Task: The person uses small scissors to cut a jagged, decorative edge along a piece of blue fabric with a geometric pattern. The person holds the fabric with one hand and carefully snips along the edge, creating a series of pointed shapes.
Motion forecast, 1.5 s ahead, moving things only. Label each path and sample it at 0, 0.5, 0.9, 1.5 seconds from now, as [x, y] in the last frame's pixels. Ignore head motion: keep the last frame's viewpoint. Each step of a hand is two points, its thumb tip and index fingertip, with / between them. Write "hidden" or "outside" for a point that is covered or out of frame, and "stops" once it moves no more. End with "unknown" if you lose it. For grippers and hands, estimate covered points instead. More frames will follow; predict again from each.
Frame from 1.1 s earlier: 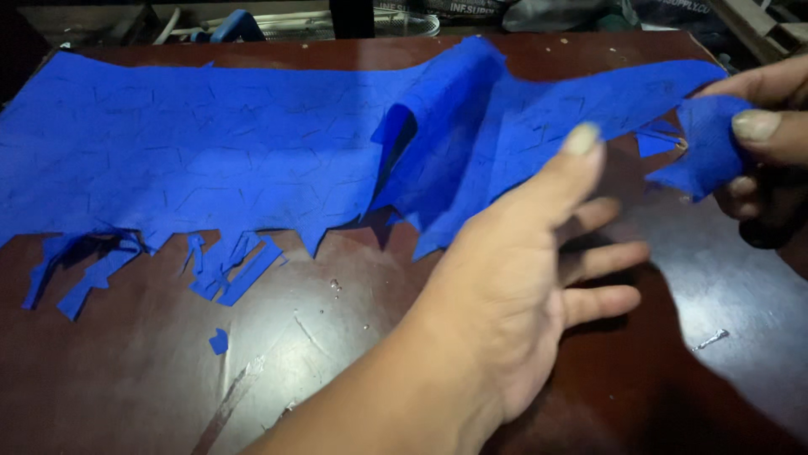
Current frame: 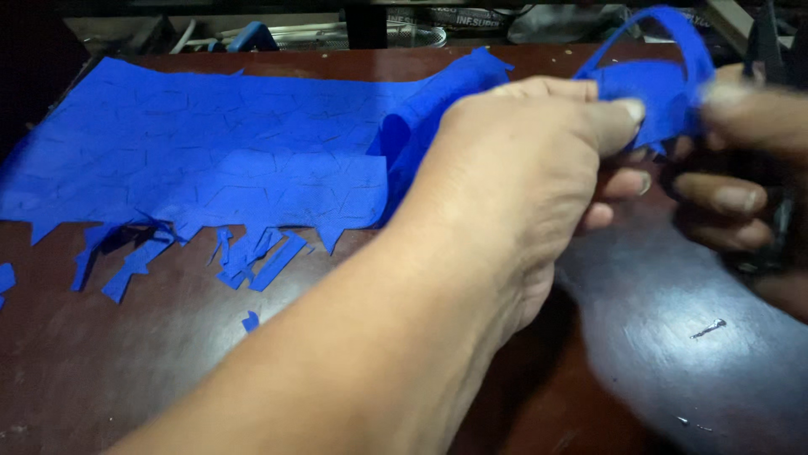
blue patterned fabric: [341, 145] [343, 151] [352, 149] [353, 156]
small black scissors: hidden [716, 189] [700, 184] [665, 173]
left hand: [646, 106]/[633, 100] [594, 166]/[603, 120] [582, 183]/[571, 186] [573, 181]/[590, 198]

